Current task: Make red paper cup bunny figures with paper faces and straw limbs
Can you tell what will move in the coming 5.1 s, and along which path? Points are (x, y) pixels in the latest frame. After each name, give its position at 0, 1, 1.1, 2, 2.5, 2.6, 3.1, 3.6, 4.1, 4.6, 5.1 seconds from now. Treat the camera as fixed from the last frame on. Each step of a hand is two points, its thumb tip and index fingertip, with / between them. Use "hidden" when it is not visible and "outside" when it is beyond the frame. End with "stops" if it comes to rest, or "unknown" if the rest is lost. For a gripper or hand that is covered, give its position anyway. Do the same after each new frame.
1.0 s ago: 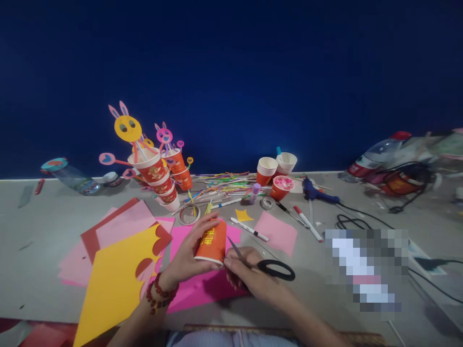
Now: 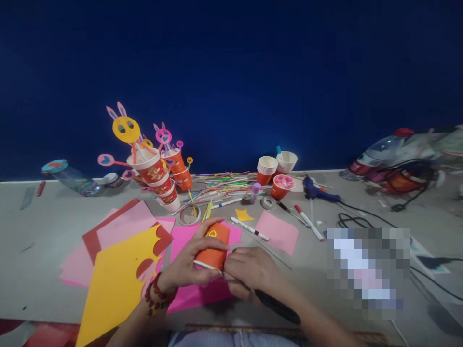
red paper cup: (213, 247) (215, 251) (215, 252) (217, 259) (209, 247) (209, 248) (207, 244) (210, 246) (214, 243) (211, 247) (216, 255)
black-handled scissors: (262, 296) (261, 280) (261, 285) (273, 284) (264, 280) (265, 279) (271, 291) (269, 286) (263, 275) (258, 270) (259, 272)
left hand: (223, 277)/(228, 249) (223, 283)/(231, 256) (224, 283)/(232, 256) (206, 277)/(227, 233) (219, 272)/(207, 228) (219, 271)/(206, 234) (218, 271)/(210, 222) (218, 271)/(220, 227) (223, 268)/(216, 226) (222, 269)/(220, 242) (221, 285)/(231, 251)
right hand: (224, 274)/(234, 283) (229, 272)/(242, 287) (229, 277)/(242, 288) (231, 263)/(244, 284) (233, 264)/(238, 292) (232, 263)/(238, 288) (232, 267)/(242, 287) (231, 271)/(237, 281) (227, 260)/(233, 279) (225, 254)/(231, 279) (224, 262)/(237, 288)

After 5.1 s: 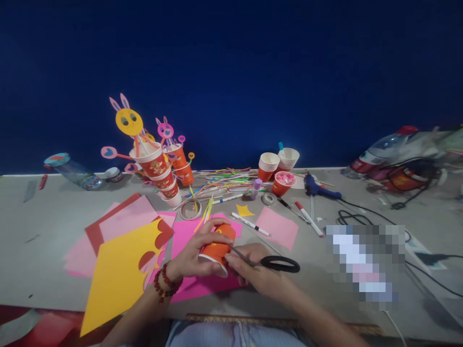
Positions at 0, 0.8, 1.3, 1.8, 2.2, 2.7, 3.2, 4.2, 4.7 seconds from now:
red paper cup: (218, 248) (216, 237) (213, 255) (213, 258) (212, 259) (210, 250) (230, 262) (210, 250) (232, 261)
black-handled scissors: (260, 264) (262, 249) (263, 257) (264, 260) (263, 264) (266, 252) (264, 243) (268, 249) (269, 246)
left hand: (223, 277)/(232, 244) (222, 261)/(210, 214) (205, 228)/(224, 218) (212, 231)/(230, 227) (214, 232)/(231, 233) (203, 227)/(219, 225) (216, 235)/(228, 234) (205, 229)/(209, 230) (222, 239)/(225, 245)
right hand: (225, 254)/(238, 279) (239, 224)/(236, 247) (231, 235)/(232, 260) (232, 238)/(233, 262) (232, 246)/(238, 268) (240, 232)/(242, 257) (245, 223)/(246, 242) (247, 229)/(238, 236) (249, 225)/(250, 243)

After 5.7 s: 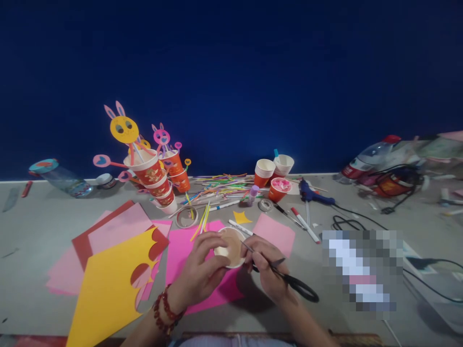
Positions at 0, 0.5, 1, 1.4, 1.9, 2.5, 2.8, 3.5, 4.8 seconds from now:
red paper cup: (231, 249) (230, 250) (229, 249) (230, 249) (223, 242) (218, 241) (218, 237) (219, 236) (221, 244)
black-handled scissors: (278, 273) (280, 281) (272, 290) (274, 289) (267, 293) (263, 287) (262, 273) (263, 269) (262, 276)
left hand: (222, 260)/(229, 264) (224, 248)/(226, 252) (226, 250)/(228, 253) (227, 251)/(229, 253) (225, 253)/(231, 255) (223, 250)/(230, 253) (224, 249)/(233, 250) (226, 248)/(234, 248) (222, 248)/(228, 243)
right hand: (251, 249)/(247, 270) (249, 248)/(244, 267) (240, 258)/(240, 276) (241, 258)/(240, 275) (238, 259)/(235, 275) (236, 257)/(229, 270) (240, 249)/(229, 255) (241, 245)/(230, 254) (236, 248)/(240, 269)

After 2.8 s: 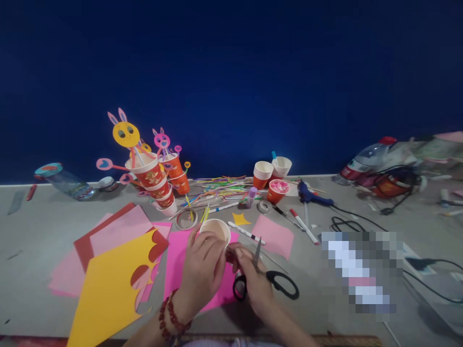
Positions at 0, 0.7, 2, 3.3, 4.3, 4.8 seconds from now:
red paper cup: (216, 237) (217, 236) (219, 244) (225, 225) (223, 225) (207, 241)
left hand: (222, 250)/(230, 250) (224, 248)/(232, 249) (220, 248)/(226, 243) (221, 246)/(225, 250) (198, 239)/(199, 236) (220, 258)/(212, 226)
right hand: (238, 249)/(227, 256) (239, 245)/(228, 254) (234, 248)/(238, 269) (232, 242)/(234, 267) (232, 252)/(238, 269) (223, 258)/(226, 281)

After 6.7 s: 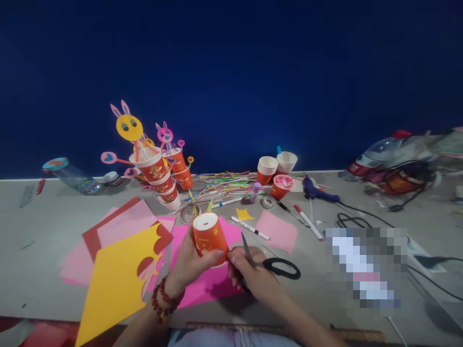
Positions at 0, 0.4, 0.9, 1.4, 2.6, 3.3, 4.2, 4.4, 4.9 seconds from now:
red paper cup: (210, 238) (210, 253) (217, 253) (220, 250) (214, 254) (212, 263) (217, 245) (209, 252) (210, 263)
black-handled scissors: (258, 265) (261, 273) (264, 278) (261, 260) (257, 257) (262, 278) (264, 259) (258, 261) (258, 261)
left hand: (220, 248)/(207, 224) (190, 261)/(205, 238) (220, 263)/(221, 223) (223, 267)/(214, 228) (227, 266)/(212, 235) (214, 242)/(214, 222) (207, 274)/(213, 221) (224, 283)/(212, 225) (229, 278)/(213, 244)
right hand: (228, 250)/(233, 274) (231, 246)/(239, 267) (231, 249)/(239, 268) (235, 240)/(235, 269) (236, 242)/(236, 264) (230, 251)/(235, 268) (241, 238)/(237, 257) (234, 243)/(233, 262) (234, 248)/(233, 267)

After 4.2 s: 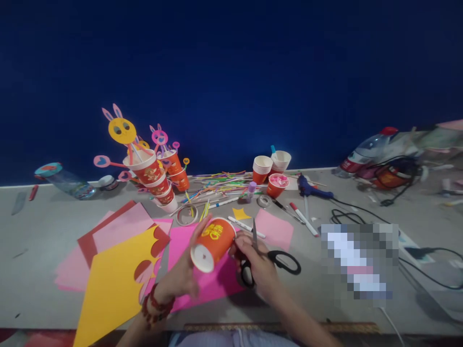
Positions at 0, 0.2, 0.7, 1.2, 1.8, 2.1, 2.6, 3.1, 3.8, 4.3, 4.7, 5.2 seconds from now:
red paper cup: (213, 244) (205, 251) (206, 262) (204, 244) (205, 246) (205, 243) (208, 244) (211, 251) (210, 244) (207, 242) (205, 248) (192, 257)
black-handled scissors: (260, 256) (254, 259) (253, 259) (257, 267) (255, 260) (255, 261) (255, 264) (256, 277) (262, 267) (255, 263) (252, 257) (261, 251)
left hand: (203, 273)/(210, 221) (221, 282)/(208, 225) (225, 277)/(209, 243) (214, 255)/(208, 232) (218, 258)/(207, 230) (215, 252)/(209, 227) (215, 244)/(218, 236) (219, 244)/(219, 241) (204, 234)/(220, 236) (209, 239)/(213, 230) (218, 258)/(206, 231) (209, 264)/(191, 238)
right hand: (237, 237)/(233, 256) (230, 242)/(229, 261) (230, 247)/(229, 266) (229, 247)/(232, 257) (230, 244)/(235, 266) (230, 246)/(236, 267) (228, 253)/(239, 272) (222, 269)/(235, 281) (225, 255)/(227, 260) (228, 251)/(230, 257) (226, 247)/(232, 256) (235, 242)/(243, 250)

